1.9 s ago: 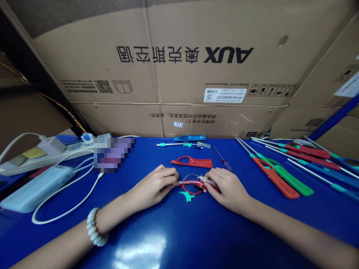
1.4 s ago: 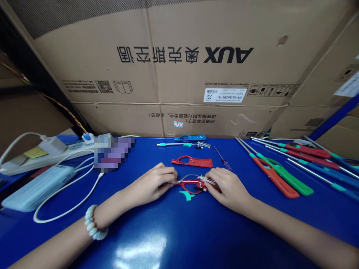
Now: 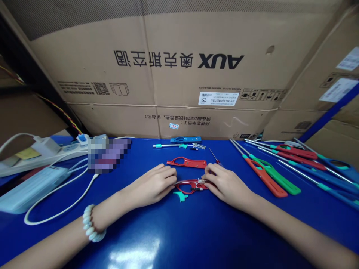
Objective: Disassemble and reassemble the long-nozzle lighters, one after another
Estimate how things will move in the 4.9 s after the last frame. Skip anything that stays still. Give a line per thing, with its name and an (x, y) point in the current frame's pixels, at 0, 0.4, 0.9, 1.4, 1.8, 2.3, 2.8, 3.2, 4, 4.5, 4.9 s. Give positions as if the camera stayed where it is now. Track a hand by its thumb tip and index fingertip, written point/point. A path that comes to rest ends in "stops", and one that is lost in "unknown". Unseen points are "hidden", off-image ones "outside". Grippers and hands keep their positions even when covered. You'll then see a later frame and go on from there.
metal lighter nozzle with wired ignition assembly: (176, 183) (170, 183) (168, 184) (166, 186) stops
left hand: (175, 184)/(173, 189) (184, 181)/(186, 184) (181, 185)/(185, 186) (181, 184)/(184, 187) (181, 185)/(183, 188) (182, 185)/(183, 189) (184, 185)/(183, 189) (183, 186)/(183, 188) (185, 186)/(189, 187) (184, 186)/(189, 189) (183, 183)/(188, 186)
right hand: (205, 181)/(203, 182) (204, 185)/(203, 185) (207, 182)/(204, 186) (205, 186)/(197, 190) (207, 186)/(195, 189) (208, 187)/(192, 188) (208, 187)/(193, 187) (208, 187)/(193, 187) (206, 188)/(192, 188) (198, 197)/(199, 199) (200, 190)/(198, 193)

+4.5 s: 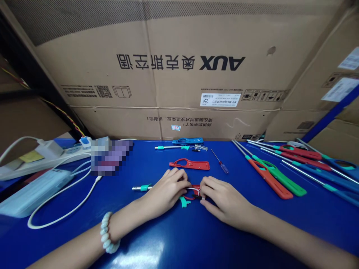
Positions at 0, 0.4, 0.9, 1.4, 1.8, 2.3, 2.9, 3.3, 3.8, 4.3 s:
right hand: (202, 199)/(203, 201) (203, 192)/(202, 195) (205, 190)/(203, 194) (202, 191)/(203, 196) (202, 189)/(203, 195) (201, 189)/(203, 196) (204, 192)/(201, 196) (203, 192)/(200, 196) (202, 189)/(202, 195) (202, 189)/(203, 195)

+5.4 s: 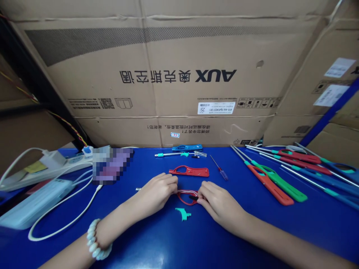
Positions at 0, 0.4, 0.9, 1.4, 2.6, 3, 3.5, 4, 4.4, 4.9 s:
red lighter casing half: (190, 197) (191, 199) (195, 202) stops
teal plastic trigger: (183, 214) (183, 214) (186, 207) (188, 199) (193, 198) stops
left hand: (174, 189)/(176, 196) (177, 197)/(181, 201) (183, 207)/(193, 210) (189, 198)/(196, 197) (190, 191)/(195, 197) (192, 194)/(197, 196) (190, 193)/(193, 197) (188, 192)/(191, 197) (188, 193)/(191, 198) (189, 195)/(193, 199)

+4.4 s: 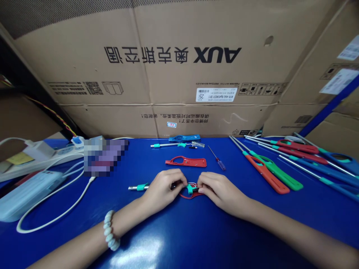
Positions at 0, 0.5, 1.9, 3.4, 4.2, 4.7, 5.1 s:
left hand: (185, 183)/(187, 189) (185, 186)/(189, 190) (189, 191)/(192, 188) stops

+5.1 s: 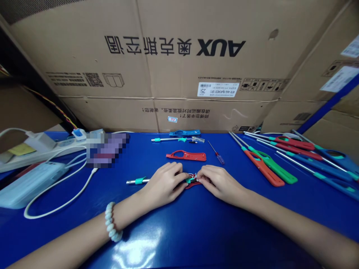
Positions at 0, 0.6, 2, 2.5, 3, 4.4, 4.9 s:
right hand: (200, 178)/(199, 183) (199, 178)/(197, 182) (198, 179)/(197, 183) (199, 180)/(201, 184) (200, 180)/(201, 186) (197, 180)/(199, 183) (201, 172)/(201, 172)

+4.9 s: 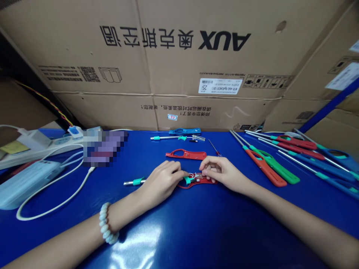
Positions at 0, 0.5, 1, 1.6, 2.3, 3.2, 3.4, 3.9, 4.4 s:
right hand: (201, 172)/(201, 172) (201, 178)/(199, 184) (200, 180)/(199, 183) (200, 175)/(200, 180) (200, 177)/(200, 181) (200, 179)/(200, 185) (201, 179)/(200, 186) (202, 179)/(202, 186) (198, 180)/(199, 182)

